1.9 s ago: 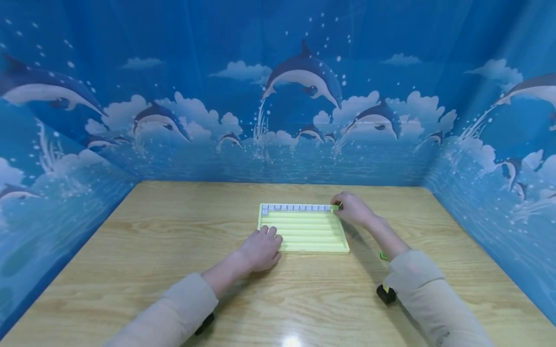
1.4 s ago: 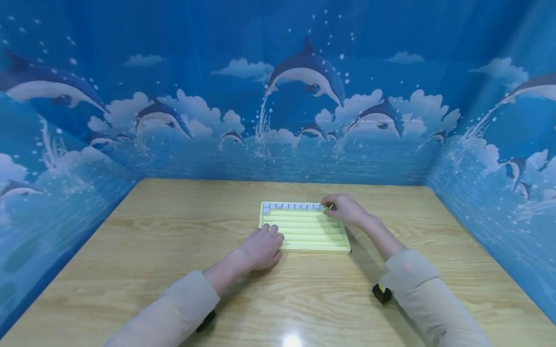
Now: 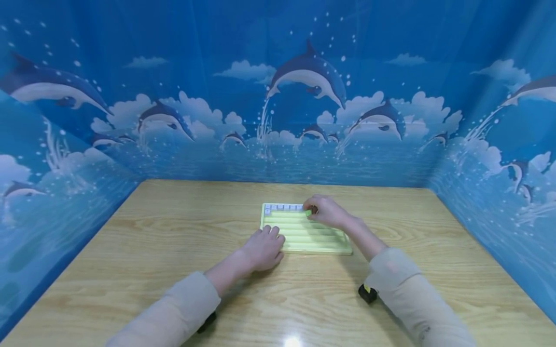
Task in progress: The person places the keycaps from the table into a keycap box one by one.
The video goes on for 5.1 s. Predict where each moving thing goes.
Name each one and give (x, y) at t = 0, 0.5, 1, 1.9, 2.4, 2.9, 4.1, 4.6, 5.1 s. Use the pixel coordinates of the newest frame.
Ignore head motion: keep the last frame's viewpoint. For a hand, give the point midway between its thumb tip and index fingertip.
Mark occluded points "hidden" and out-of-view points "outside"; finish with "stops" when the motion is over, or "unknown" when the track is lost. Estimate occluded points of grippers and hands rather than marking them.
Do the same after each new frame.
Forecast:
green keycap: (308, 213) (297, 213) (290, 212) (281, 207) (277, 211) (275, 213) stops
right hand: (305, 214) (293, 214) (285, 214) (276, 211) stops

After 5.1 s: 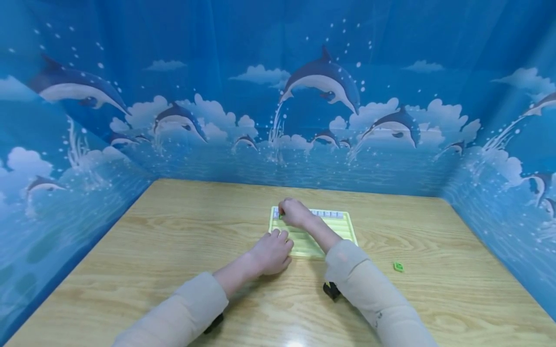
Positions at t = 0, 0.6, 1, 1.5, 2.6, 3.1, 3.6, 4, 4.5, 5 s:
right hand: (283, 217) (284, 216) (288, 214) (308, 216) (372, 238) (392, 259) (393, 263) (393, 262) (390, 258) (377, 247)

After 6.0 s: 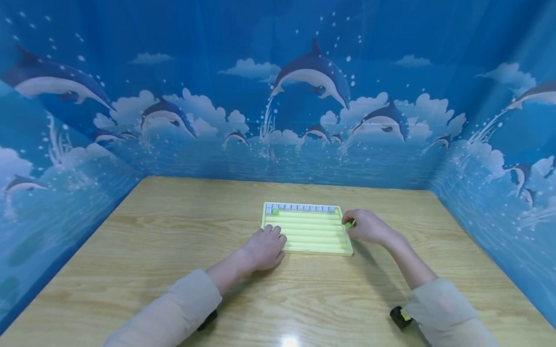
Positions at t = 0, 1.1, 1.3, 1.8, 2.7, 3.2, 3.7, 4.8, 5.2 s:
green keycap: (348, 226) (330, 219) (328, 219) (320, 218) (307, 215) (301, 215) (293, 210) (285, 211) (282, 212)
right hand: (347, 228) (327, 223) (325, 221) (317, 219) (303, 217) (298, 218) (289, 213) (285, 214) (284, 213)

